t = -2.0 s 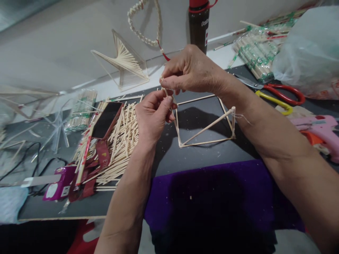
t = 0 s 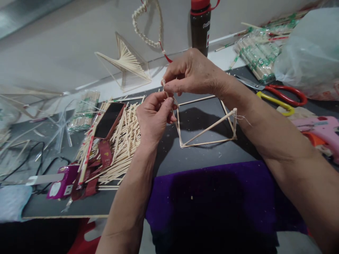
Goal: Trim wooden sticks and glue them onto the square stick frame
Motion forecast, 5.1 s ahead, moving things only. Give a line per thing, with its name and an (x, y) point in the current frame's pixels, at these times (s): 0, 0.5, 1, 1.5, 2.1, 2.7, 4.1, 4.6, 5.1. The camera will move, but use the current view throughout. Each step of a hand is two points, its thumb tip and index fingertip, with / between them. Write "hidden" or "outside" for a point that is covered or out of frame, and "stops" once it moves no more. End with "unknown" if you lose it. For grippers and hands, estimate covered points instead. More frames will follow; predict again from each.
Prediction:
purple cloth: (215, 193) (215, 193) (215, 193) (215, 193) (215, 193) (215, 193) (215, 193) (207, 189) (208, 189)
left hand: (173, 98)/(173, 97) (174, 98)/(172, 99) (173, 98)/(172, 98) (174, 97)/(173, 98) (172, 98)/(172, 97) (173, 96)/(170, 97) (179, 104)/(160, 90) (263, 187)/(269, 177) (272, 177)/(284, 170)
right hand: (170, 90)/(171, 94) (170, 88)/(169, 94) (170, 88)/(168, 94) (168, 88)/(171, 95) (168, 88)/(171, 94) (170, 87)/(170, 93) (170, 84)/(169, 88) stops

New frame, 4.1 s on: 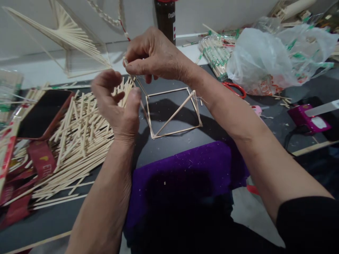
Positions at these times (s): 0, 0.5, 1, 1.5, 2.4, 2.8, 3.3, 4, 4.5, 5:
purple cloth: (185, 178) (178, 176) (180, 176) (181, 170) (186, 165) stops
left hand: (142, 90)/(118, 74) (220, 162)/(223, 153) (225, 153)/(233, 147) (212, 144)/(217, 133) (82, 57)/(81, 37) (118, 49)/(124, 46) (130, 64)/(124, 58) (129, 65)/(123, 61) (127, 61)/(123, 59) (126, 60)/(124, 59)
right hand: (132, 70)/(130, 74) (129, 70)/(127, 74) (131, 70)/(129, 74) (129, 71)/(131, 76) (133, 73)/(135, 77) (133, 74)/(134, 78) (128, 73)/(144, 78) (126, 71)/(152, 81) (128, 74)/(134, 74) (130, 79)/(137, 85)

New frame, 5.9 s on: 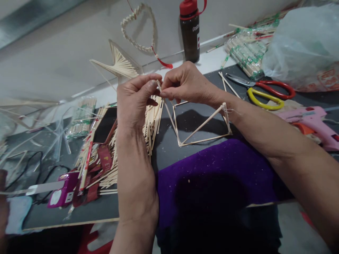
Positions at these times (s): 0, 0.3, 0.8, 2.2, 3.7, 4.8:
left hand: (160, 81)/(159, 78) (162, 80)/(159, 78) (162, 80)/(161, 78) (162, 77)/(161, 78) (162, 80)/(164, 75) (162, 78)/(161, 71)
right hand: (162, 94)/(166, 98) (161, 94)/(168, 98) (163, 94)/(169, 97) (173, 54)/(176, 54) (233, 53)/(231, 54) outside

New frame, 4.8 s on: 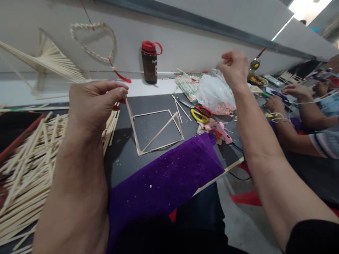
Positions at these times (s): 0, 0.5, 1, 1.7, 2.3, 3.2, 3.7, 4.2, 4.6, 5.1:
right hand: (223, 66)/(221, 60) (228, 63)/(228, 53) (228, 60)/(230, 67) (177, 83)/(179, 91) (178, 116)/(173, 111) (172, 115)/(174, 115) (172, 115)/(174, 115) (174, 102)/(172, 111) (173, 95)/(172, 103) (172, 98)/(172, 104)

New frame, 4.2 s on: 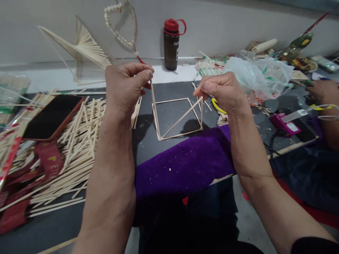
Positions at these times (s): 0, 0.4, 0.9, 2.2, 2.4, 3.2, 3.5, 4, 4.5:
pink hot glue gun: (249, 120) (249, 120) (249, 120) (249, 120) (247, 119) (269, 96) (302, 57) (203, 43) (189, 52)
left hand: (150, 75)/(153, 71) (150, 75)/(153, 72) (150, 76)/(154, 71) (146, 70)/(153, 69) (147, 72)/(153, 70) (148, 72)/(152, 71) (149, 72)/(152, 73) (149, 78)/(152, 74) (148, 83)/(150, 71)
right hand: (200, 83)/(196, 94) (198, 77)/(195, 87) (196, 81)/(194, 88) (256, 112)/(253, 115) (247, 127)/(249, 128) (264, 109)/(270, 102) (267, 85)/(264, 81) (200, 70)/(196, 68) (191, 71)/(187, 78)

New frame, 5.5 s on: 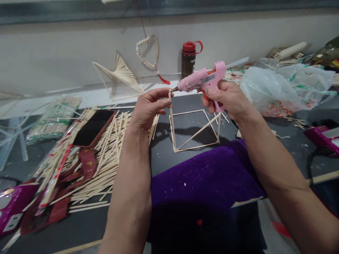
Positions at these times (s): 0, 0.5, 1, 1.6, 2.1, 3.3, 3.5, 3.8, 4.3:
right hand: (205, 89)/(206, 98) (206, 89)/(208, 98) (208, 88)/(211, 97) (206, 91)/(209, 98) (205, 90)/(212, 101) stops

